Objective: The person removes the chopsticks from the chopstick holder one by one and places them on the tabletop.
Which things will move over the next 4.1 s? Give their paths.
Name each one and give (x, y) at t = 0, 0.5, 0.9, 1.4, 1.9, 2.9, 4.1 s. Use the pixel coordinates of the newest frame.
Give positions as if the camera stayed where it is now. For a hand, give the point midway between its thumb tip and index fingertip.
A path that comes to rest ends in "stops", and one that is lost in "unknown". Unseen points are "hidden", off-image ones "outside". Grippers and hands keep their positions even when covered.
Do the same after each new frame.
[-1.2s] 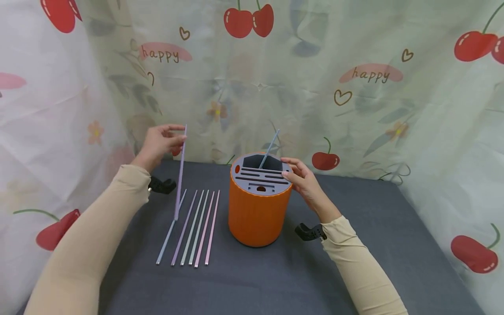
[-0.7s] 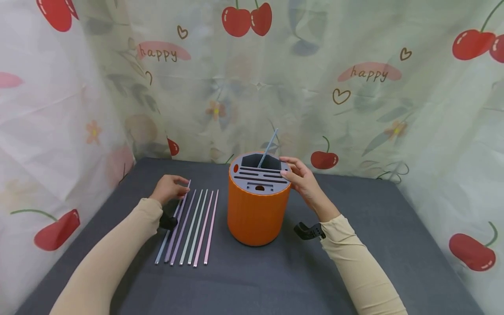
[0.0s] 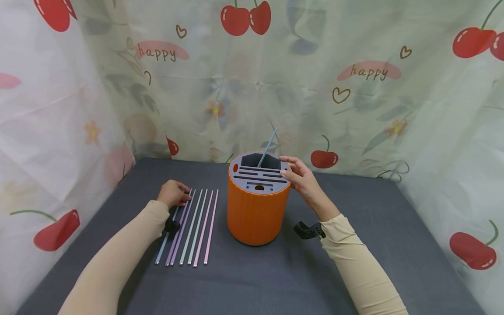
blue chopstick: (265, 151) (265, 151) (265, 151) (265, 151) (265, 151) (242, 101) (161, 226)
left hand: (192, 193) (193, 194) (193, 187) (229, 114) (273, 126) (235, 63) (178, 189)

